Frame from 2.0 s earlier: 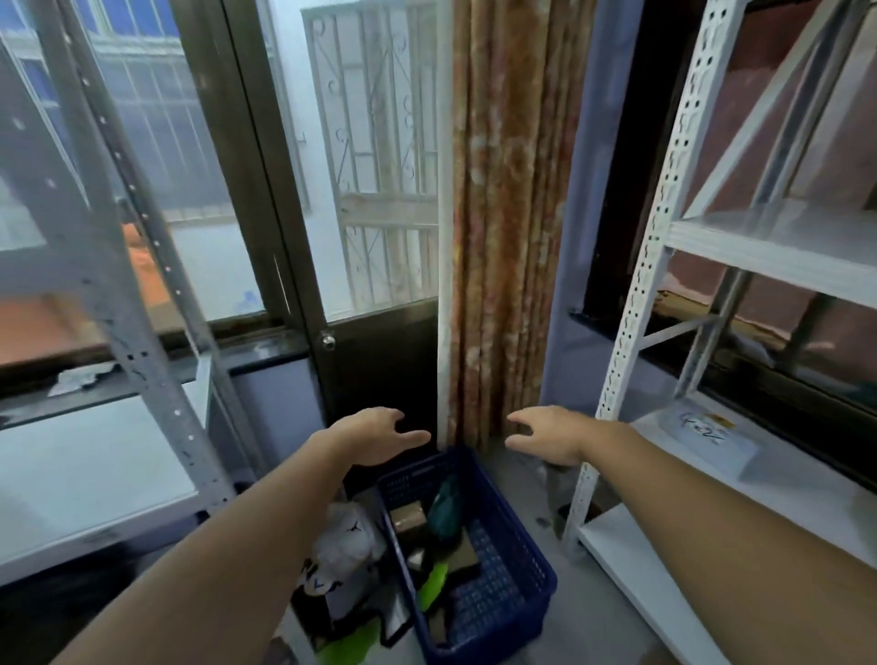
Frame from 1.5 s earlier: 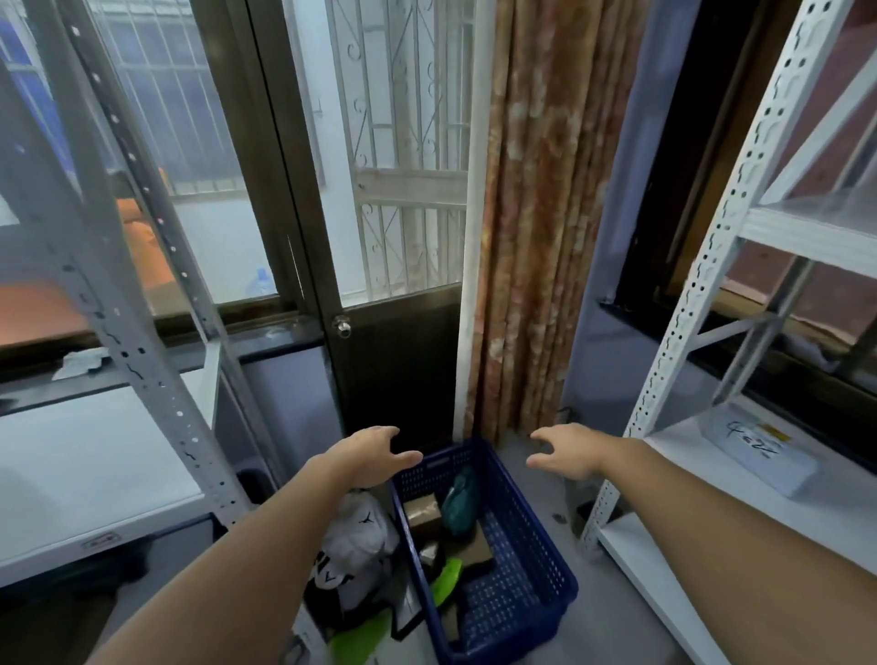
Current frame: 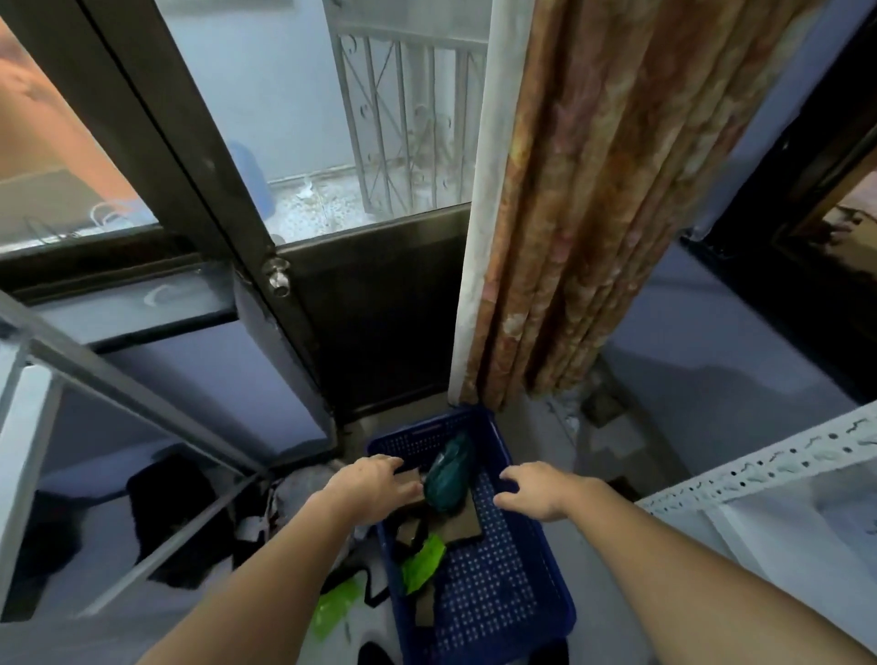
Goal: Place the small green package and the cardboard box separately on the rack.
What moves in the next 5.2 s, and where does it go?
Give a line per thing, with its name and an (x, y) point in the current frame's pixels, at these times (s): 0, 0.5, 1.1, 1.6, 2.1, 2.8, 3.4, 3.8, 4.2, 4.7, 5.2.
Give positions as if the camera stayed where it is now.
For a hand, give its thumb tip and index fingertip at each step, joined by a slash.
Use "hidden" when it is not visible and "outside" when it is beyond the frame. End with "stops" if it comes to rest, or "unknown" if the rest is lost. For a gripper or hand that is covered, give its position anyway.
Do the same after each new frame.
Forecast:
small bright green package: (423, 562) (423, 562) (423, 562) (422, 562) (448, 540) (509, 437) (611, 486) outside outside hidden hidden
cardboard box marked 3-2: (407, 488) (407, 488) (407, 488) (408, 488) (412, 491) (411, 398) (477, 396) (606, 491) outside outside outside
left hand: (422, 484)/(398, 455) (425, 509)/(406, 493) (413, 515)/(403, 461) (408, 508)/(404, 462) (418, 501)/(398, 454) (419, 395)/(361, 368) (477, 388)/(443, 353) (615, 506)/(557, 420) outside/(722, 650) unknown
right hand: (492, 493)/(501, 469) (469, 507)/(477, 491) (437, 540)/(453, 550) (428, 555)/(429, 557) (456, 530)/(456, 527) (516, 402)/(509, 403) (613, 401)/(601, 403) (797, 646)/(762, 623) outside unknown

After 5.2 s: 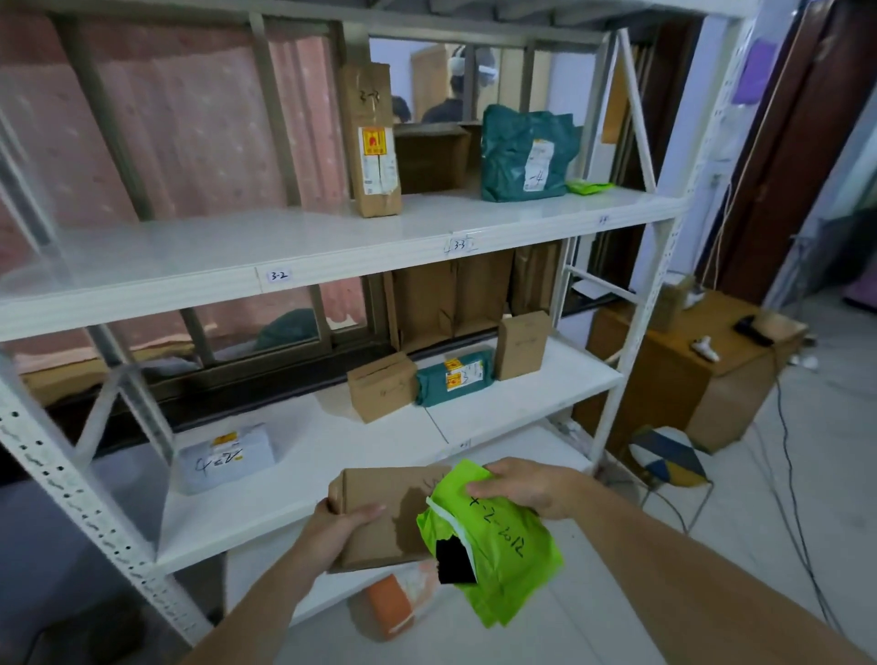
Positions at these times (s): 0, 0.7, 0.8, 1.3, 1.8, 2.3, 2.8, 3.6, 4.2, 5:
small bright green package: (489, 540) (568, 477) (559, 476) (490, 441) (401, 423) (348, 443) (320, 469) (312, 464) (312, 436) (311, 425)
cardboard box marked 3-2: (388, 516) (483, 487) (479, 487) (415, 461) (332, 453) (303, 476) (295, 515) (301, 516) (308, 506) (275, 426)
left hand: (388, 512)/(363, 506) (488, 472)/(446, 471) (486, 472)/(439, 477) (414, 451)/(382, 458) (330, 438)/(297, 468) (305, 460)/(281, 488) (283, 495)/(270, 533) (295, 511)/(287, 527) (296, 507)/(291, 536) (262, 421)/(254, 449)
right hand: (465, 491)/(462, 496) (541, 441)/(538, 449) (531, 440)/(526, 447) (464, 411)/(461, 420) (381, 401)/(378, 412) (322, 429)/(325, 431) (301, 451)/(306, 454) (320, 480)/(311, 474) (317, 446)/(313, 448) (308, 415)/(331, 426)

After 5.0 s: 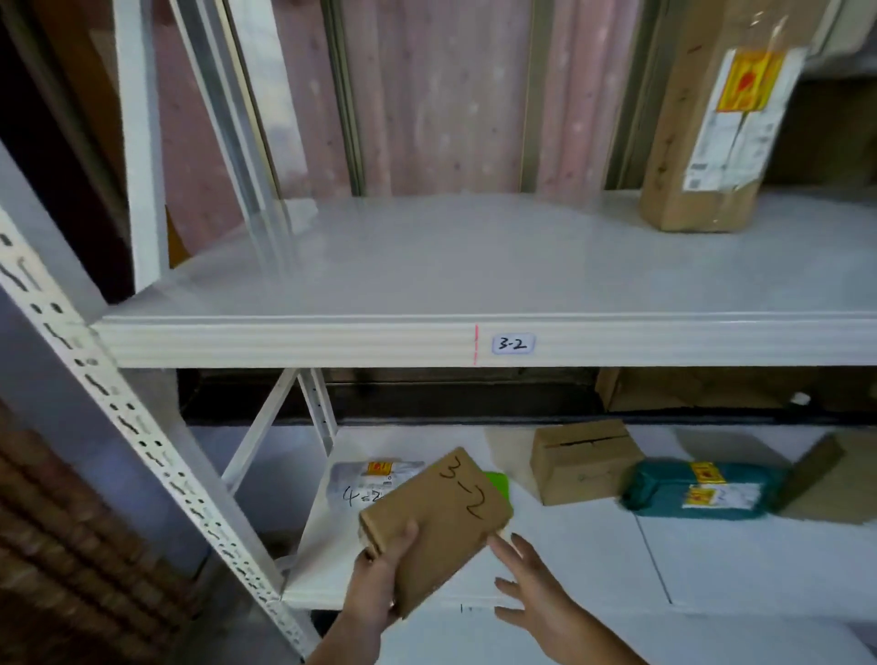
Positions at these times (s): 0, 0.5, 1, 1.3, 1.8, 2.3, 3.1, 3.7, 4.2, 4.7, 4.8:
cardboard box marked 3-2: (436, 528) (586, 534) outside outside (746, 427) (425, 181) (426, 179) (430, 162) (431, 158) (432, 150) (432, 150)
left hand: (420, 526)/(402, 544) (571, 569)/(484, 533) outside/(756, 608) outside outside/(636, 346) (424, 209)/(366, 162) (420, 198)/(387, 167) (427, 176)/(395, 152) (427, 173)/(394, 151) (413, 190)/(357, 164) (405, 213)/(358, 190)
right hand: (485, 536)/(507, 534) (604, 547)/(611, 507) outside/(798, 566) outside (846, 453)/(745, 300) (465, 208)/(481, 141) (444, 206)/(473, 151) (445, 184)/(468, 139) (446, 177)/(465, 137) (465, 182)/(515, 156) (476, 205)/(514, 184)

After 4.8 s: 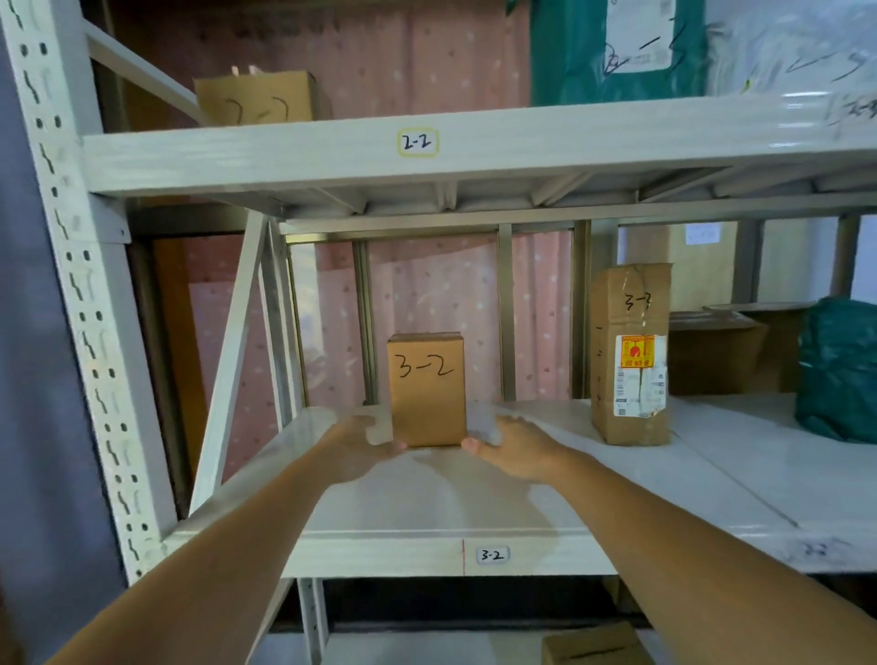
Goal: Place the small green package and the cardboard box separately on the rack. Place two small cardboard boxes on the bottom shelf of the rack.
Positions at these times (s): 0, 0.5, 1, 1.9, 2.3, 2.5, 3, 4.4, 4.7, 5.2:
left hand: (408, 443)/(374, 420) (508, 532)/(467, 479) outside/(569, 632) unknown
right hand: (459, 440)/(489, 414) (587, 549)/(592, 478) outside/(773, 599) outside unknown

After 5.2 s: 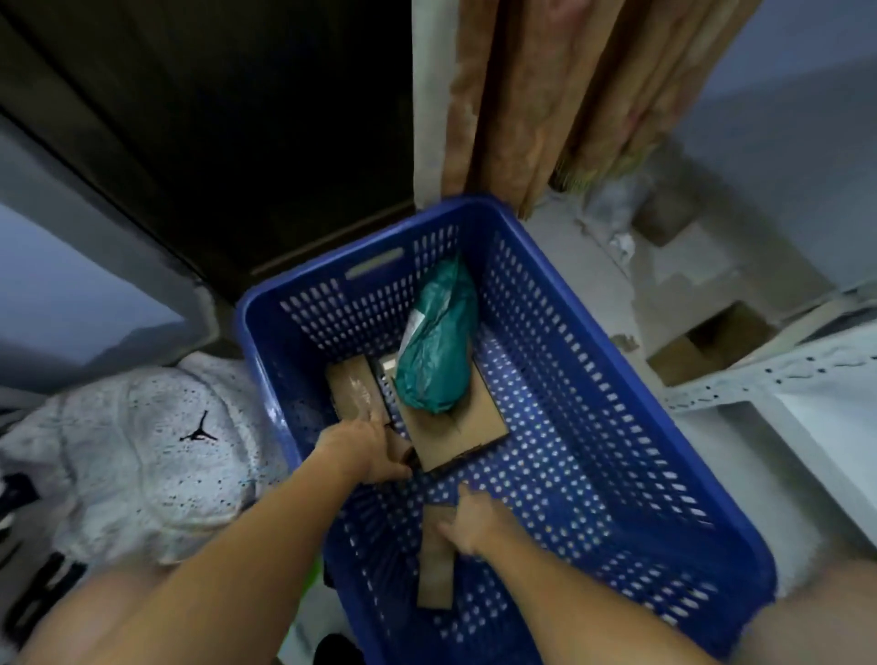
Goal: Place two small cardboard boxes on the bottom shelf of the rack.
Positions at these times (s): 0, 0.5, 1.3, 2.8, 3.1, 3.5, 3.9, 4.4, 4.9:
left hand: (413, 469)/(375, 400) (400, 455)/(384, 418) unknown
right hand: (437, 515)/(465, 480) (426, 536)/(462, 495) unknown

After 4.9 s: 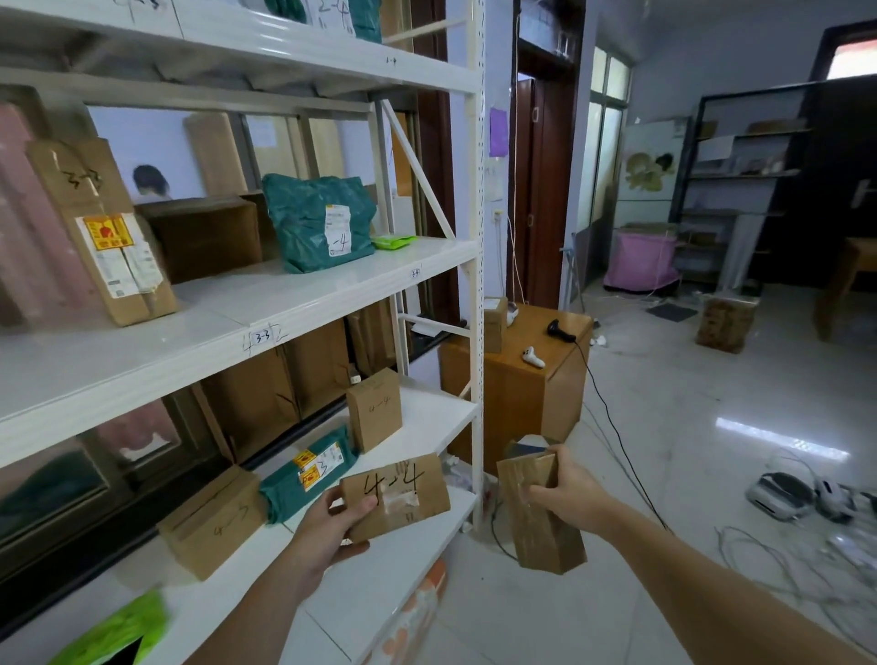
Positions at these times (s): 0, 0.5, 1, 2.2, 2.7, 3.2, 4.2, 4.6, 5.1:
small cardboard box marked 4-4: (396, 496) (436, 436) (435, 405) (429, 398) (430, 407) (431, 411) (433, 400) (422, 394) (414, 391)
narrow taped cardboard box: (540, 511) (540, 438) (513, 410) (480, 384) (495, 401) (502, 404) (510, 410) (504, 410) (502, 412)
left hand: (376, 504)/(357, 486) (422, 439)/(404, 429) (424, 407)/(409, 402) (426, 403)/(407, 405) (430, 417)/(409, 413) (431, 421)/(410, 419) (440, 420)/(438, 402) (427, 410)/(427, 395) (420, 403)/(418, 388)
right hand: (518, 484)/(538, 453) (521, 419)/(537, 395) (498, 395)/(509, 379) (469, 380)/(465, 374) (486, 396)/(481, 390) (489, 398)/(484, 389) (496, 402)/(496, 397) (493, 405)/(494, 400) (490, 405)/(491, 400)

